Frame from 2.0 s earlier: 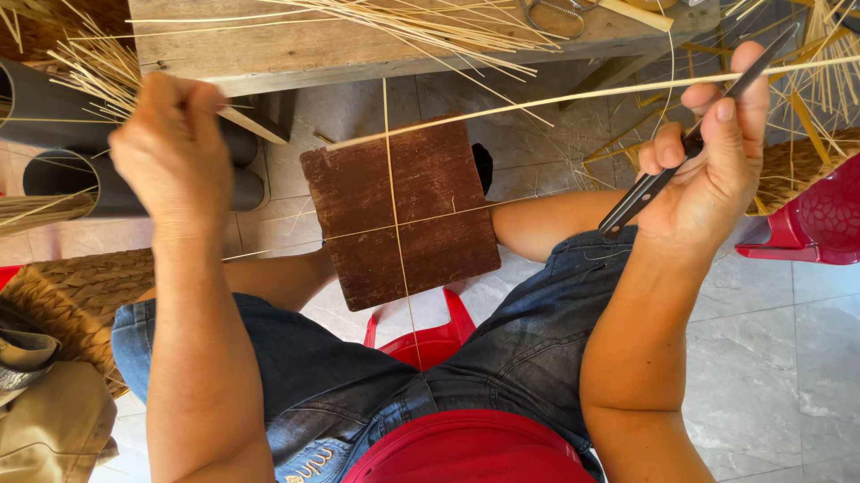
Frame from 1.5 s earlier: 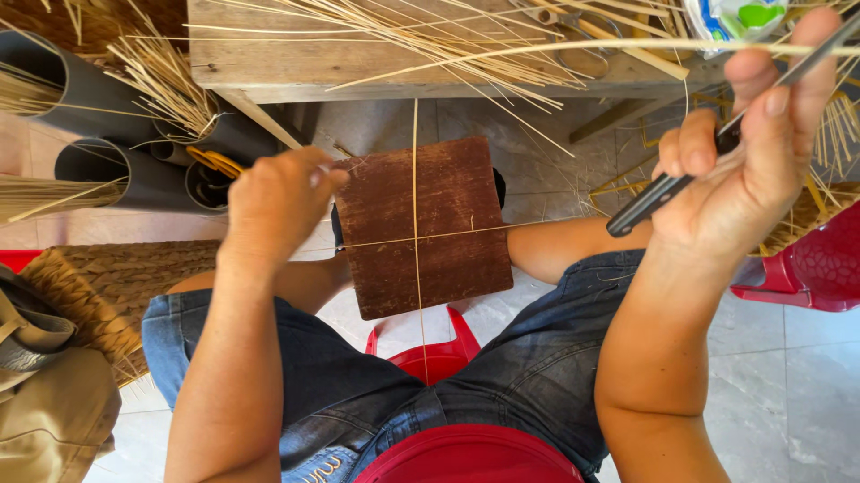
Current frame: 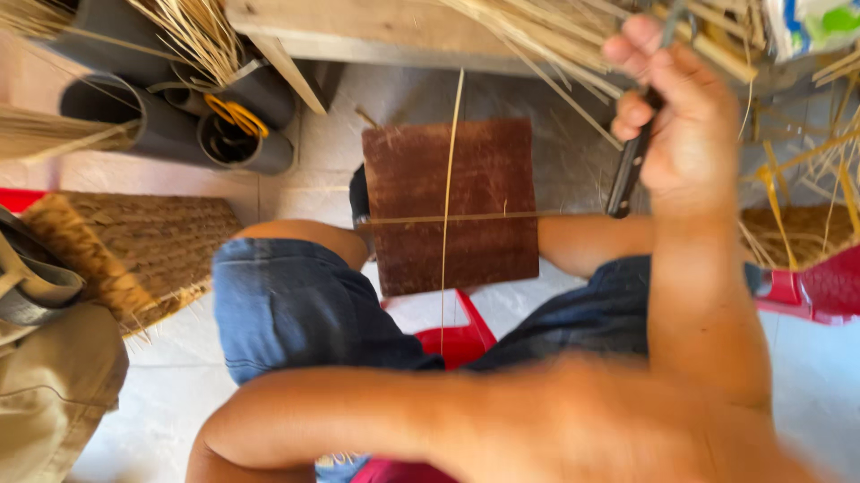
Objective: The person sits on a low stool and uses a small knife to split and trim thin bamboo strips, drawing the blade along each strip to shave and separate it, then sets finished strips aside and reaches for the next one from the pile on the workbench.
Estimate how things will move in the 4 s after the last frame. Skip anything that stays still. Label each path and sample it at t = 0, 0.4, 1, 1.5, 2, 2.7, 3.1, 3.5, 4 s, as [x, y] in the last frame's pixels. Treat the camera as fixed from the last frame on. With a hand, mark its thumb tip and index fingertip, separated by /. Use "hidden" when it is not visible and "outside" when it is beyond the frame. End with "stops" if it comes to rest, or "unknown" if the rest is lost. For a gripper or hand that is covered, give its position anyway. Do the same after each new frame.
small black-handled knife: [646, 110] [690, 160] [690, 163] [690, 168] [702, 170] [602, 194] [684, 168] [798, 160] [581, 199]
thin bamboo strip: [454, 217] [454, 217] [463, 221] [445, 229] [451, 217] [575, 124] [524, 140] [484, 113] [516, 141]
right hand: [662, 61]/[643, 36] [738, 101]/[735, 116] [739, 101]/[725, 113] [732, 110]/[735, 117] [755, 108]/[740, 120] [592, 163]/[583, 109] [695, 129]/[680, 92] [829, 117]/[837, 73] [572, 176]/[562, 120]

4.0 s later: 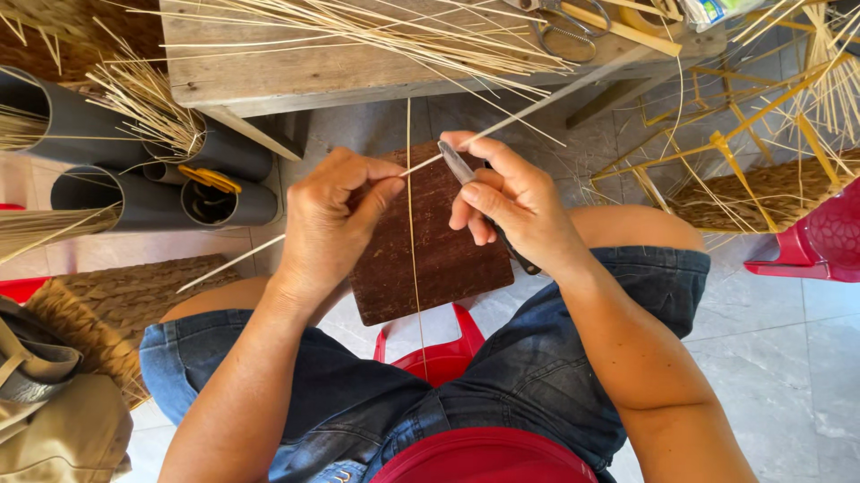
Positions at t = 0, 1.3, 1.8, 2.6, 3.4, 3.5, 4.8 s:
small black-handled knife: [486, 207] [543, 175] [513, 185] [503, 199] [523, 188] [554, 171] [516, 192]
thin bamboo strip: [430, 161] [464, 145] [482, 145] [486, 152] [485, 150] [491, 150] [480, 151]
left hand: [398, 184]/[397, 171] [407, 184]/[403, 172] [413, 191]/[409, 181] [417, 200]/[420, 197] [418, 204]/[430, 198] [413, 205]/[425, 201] [411, 207]/[416, 202]
right hand: [470, 187]/[454, 138] [531, 141]/[520, 103] [505, 158]/[488, 134] [489, 172]/[473, 149] [514, 155]/[499, 128] [542, 136]/[528, 110] [498, 163]/[485, 130]

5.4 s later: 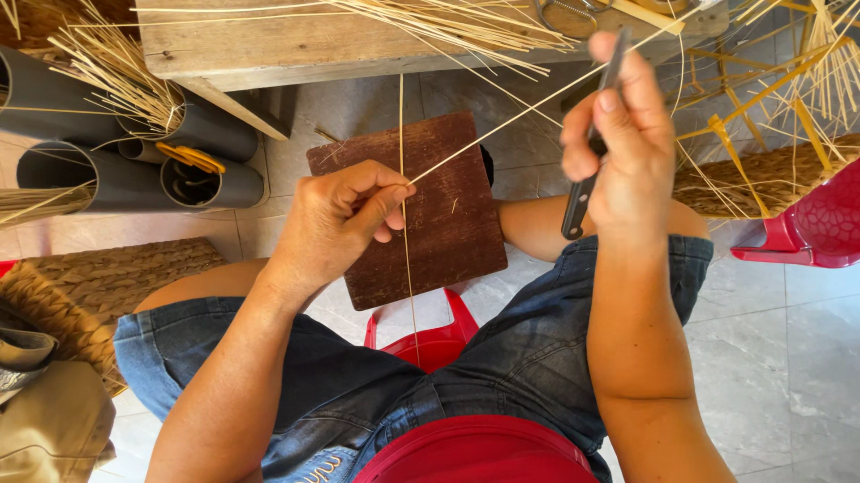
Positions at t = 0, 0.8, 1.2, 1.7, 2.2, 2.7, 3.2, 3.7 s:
small black-handled knife: [595, 137] [606, 134] [454, 201] [610, 130] [570, 153] [485, 184] [558, 162] [631, 145]
thin bamboo strip: [484, 136] [500, 133] [487, 133] [496, 132] [486, 136] [489, 129] [442, 128] [384, 137]
left hand: [404, 193]/[410, 193] [404, 195]/[409, 195] [413, 188]/[418, 184] [397, 197]/[400, 193] [383, 189]/[386, 186] [411, 173]/[406, 139] [320, 172]/[325, 164] [264, 162]/[273, 157]
right hand: [591, 98]/[582, 55] [613, 86]/[601, 51] [441, 188]/[420, 166] [622, 85]/[612, 49] [569, 116]/[553, 95] [491, 152]/[473, 124] [567, 119]/[557, 85] [673, 101]/[673, 72]

